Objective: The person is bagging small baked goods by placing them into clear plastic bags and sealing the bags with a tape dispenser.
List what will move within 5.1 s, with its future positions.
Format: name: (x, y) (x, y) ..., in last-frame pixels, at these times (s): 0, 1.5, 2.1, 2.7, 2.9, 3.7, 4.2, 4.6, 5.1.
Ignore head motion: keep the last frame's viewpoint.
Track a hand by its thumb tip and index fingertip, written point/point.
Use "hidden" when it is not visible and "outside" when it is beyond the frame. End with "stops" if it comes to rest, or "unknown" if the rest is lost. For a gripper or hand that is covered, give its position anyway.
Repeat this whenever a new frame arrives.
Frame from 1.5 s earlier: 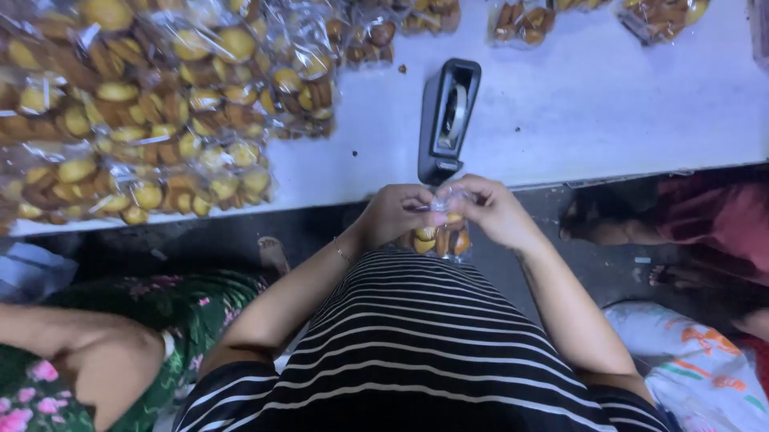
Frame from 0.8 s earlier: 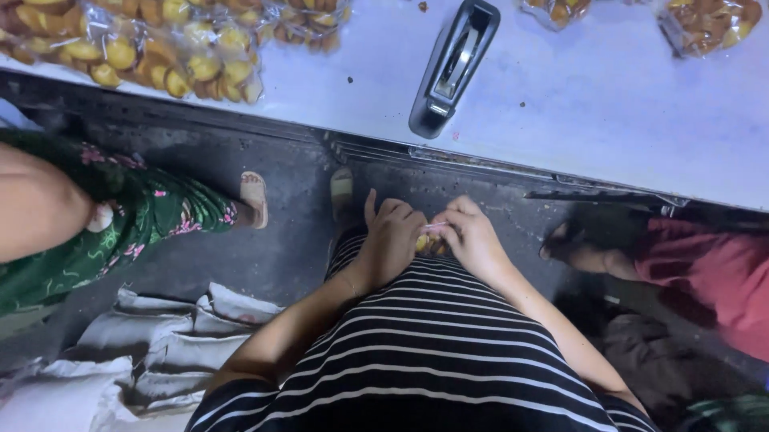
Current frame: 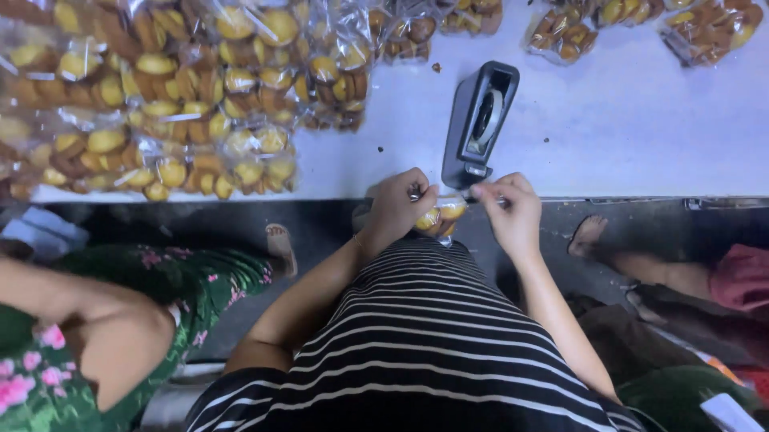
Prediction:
clear bag of small cakes: hidden (362, 92) (507, 249) (502, 271) (483, 243) (450, 194) hidden hidden hidden
clear bag of small cakes: hidden hidden hidden hidden hidden hidden (282, 35) (457, 207) (534, 267)
left hand: (438, 190)/(424, 194) (294, 69)/(310, 84) (517, 237)/(512, 226) (492, 264)/(486, 262) (473, 234)/(464, 232) (452, 202)/(452, 198) (329, 40)/(324, 42) (462, 160)/(461, 152) (547, 261)/(544, 255)
right hand: (473, 189)/(480, 193) (434, 37)/(427, 39) (542, 219)/(528, 200) (506, 262)/(503, 262) (487, 219)/(498, 218) (452, 173)/(473, 161) (456, 88)/(482, 82) (463, 204)/(463, 204) (542, 243)/(554, 222)

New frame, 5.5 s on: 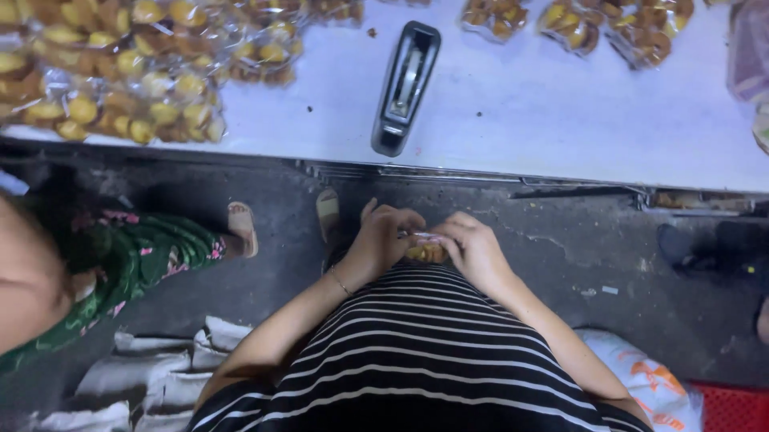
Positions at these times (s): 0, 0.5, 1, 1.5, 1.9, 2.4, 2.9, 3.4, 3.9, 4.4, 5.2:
clear bag of small cakes: (424, 250) (372, 192) (354, 152) hidden hidden hidden hidden hidden hidden hidden hidden
clear bag of small cakes: (262, 58) (262, 58) (262, 58) (273, 14) (308, 112) (424, 239) (436, 246) (389, 204) (349, 146) (370, 74) hidden
left hand: (423, 239)/(424, 227) (364, 175)/(349, 183) (346, 138)/(343, 128) (300, 65)/(292, 56) (301, 86)/(293, 27) (428, 234)/(434, 209) (434, 238)/(431, 214) (386, 190)/(379, 188) (356, 133)/(348, 130) (294, 32)/(294, 22) (311, 104)/(309, 84)
right hand: (436, 238)/(430, 234) (396, 119)/(402, 126) (359, 144)/(361, 129) (350, 95)/(371, 69) (315, 107)/(321, 105) (431, 217)/(439, 210) (441, 233)/(438, 223) (412, 164)/(413, 156) (377, 149)/(377, 152) (388, 86)/(407, 71) (322, 138)/(314, 127)

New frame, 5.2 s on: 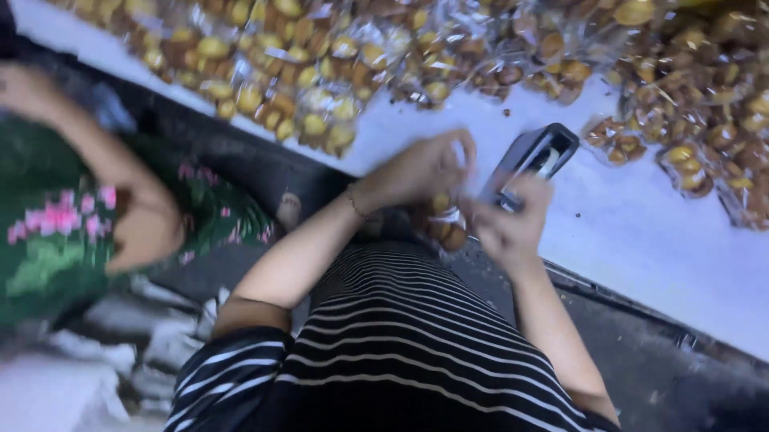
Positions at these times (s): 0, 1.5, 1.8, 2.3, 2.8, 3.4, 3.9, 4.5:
clear bag of small cakes: (442, 218) (469, 243) (463, 217) (499, 180) hidden hidden hidden hidden
clear bag of small cakes: hidden hidden hidden hidden hidden (494, 303) (496, 316) (477, 270)
left hand: (469, 182)/(472, 164) (464, 227)/(466, 210) (465, 195)/(470, 178) (494, 112)/(494, 88) unknown
right hand: (470, 215)/(465, 202) (512, 190)/(511, 198) (493, 216)/(494, 219) (495, 186)/(522, 169) (524, 43)/(578, 4) (512, 297)/(518, 294) (510, 301)/(514, 290) (488, 255)/(487, 266)

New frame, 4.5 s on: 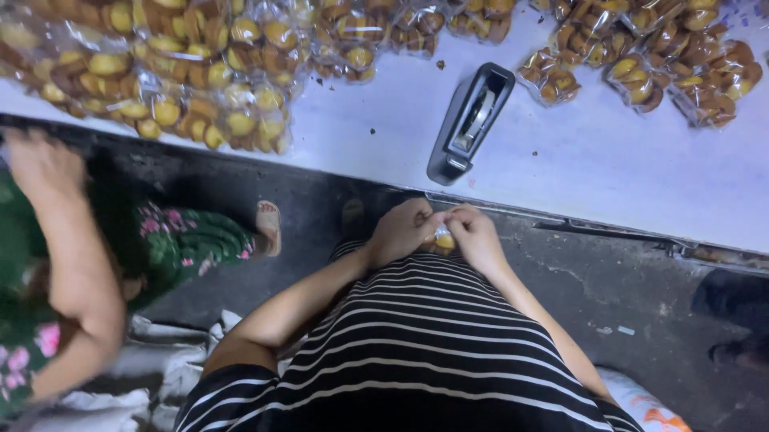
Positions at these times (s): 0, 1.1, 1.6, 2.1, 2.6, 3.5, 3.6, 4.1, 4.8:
clear bag of small cakes: (440, 236) (424, 134) hidden hidden hidden hidden hidden hidden hidden
clear bag of small cakes: hidden hidden outside (449, 254) (448, 272) (425, 206) (425, 206) (469, 179) (664, 110)
left hand: (442, 214)/(431, 222) (424, 66)/(428, 47) outside (468, 261)/(466, 249) (467, 272)/(457, 253) (414, 168)/(408, 157) (415, 162)/(412, 150) (468, 72)/(460, 29) (498, 100)/(495, 87)
right hand: (448, 219)/(450, 231) (432, 146)/(449, 129) (490, 29)/outside (463, 247)/(467, 239) (472, 274)/(471, 257) (453, 183)/(457, 188) (448, 175)/(442, 179) (450, 146)/(479, 124) (503, 147)/(529, 107)

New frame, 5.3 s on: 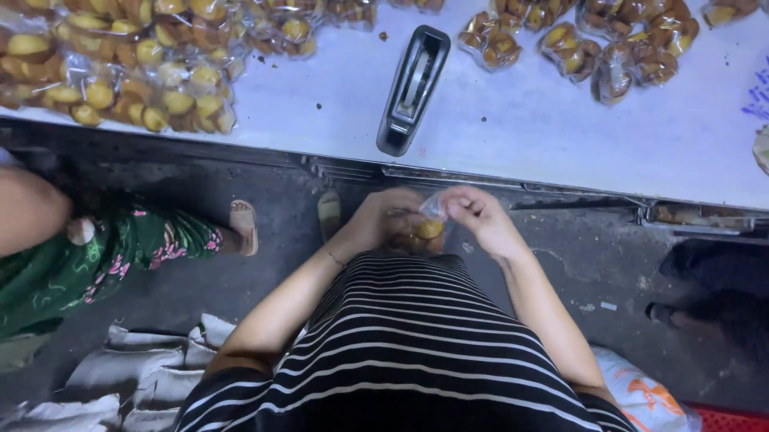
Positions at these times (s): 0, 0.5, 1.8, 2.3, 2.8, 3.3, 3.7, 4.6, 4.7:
clear bag of small cakes: (419, 232) (390, 225) (387, 104) hidden hidden hidden hidden hidden hidden
clear bag of small cakes: hidden hidden hidden outside (411, 209) (417, 220) (391, 215) (344, 137) (343, 135)
left hand: (428, 230)/(430, 217) (393, 217)/(387, 206) (402, 64)/(401, 42) outside (427, 202)/(425, 193) (420, 214)/(423, 209) (388, 209)/(384, 206) (350, 125)/(339, 118) (346, 124)/(336, 121)
right hand: (441, 208)/(437, 191) (398, 213)/(394, 209) (380, 108)/(406, 89) outside (418, 213)/(426, 212) (426, 207)/(432, 184) (397, 202)/(397, 206) (363, 136)/(361, 130) (356, 135)/(362, 109)

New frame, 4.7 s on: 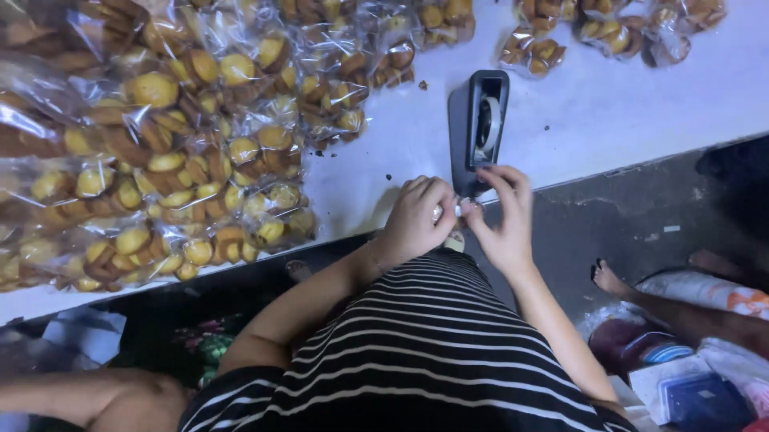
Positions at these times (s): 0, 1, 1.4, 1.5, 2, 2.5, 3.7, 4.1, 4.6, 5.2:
clear bag of small cakes: hidden (557, 54) (543, 258) (546, 277) (518, 279) (477, 247) (543, 85) hidden hidden hidden
clear bag of small cakes: hidden hidden hidden hidden hidden hidden hidden (414, 29) (540, 282) (517, 278)
left hand: (451, 197)/(444, 199) (541, 45)/(546, 35) (554, 244)/(545, 233) (548, 265)/(541, 250) (517, 265)/(509, 256) (477, 224)/(467, 225) (320, 14)/(318, 3) (400, 19)/(393, 27) (522, 263)/(521, 261) (512, 263)/(503, 248)
right hand: (469, 206)/(469, 181) (551, 87)/(585, 27) (549, 254)/(554, 250) (536, 256)/(544, 252) (519, 267)/(519, 246) (483, 224)/(487, 236) (503, 123)/(564, 73) (465, 99)/(500, 26) (564, 260)/(559, 256) (519, 251)/(505, 239)

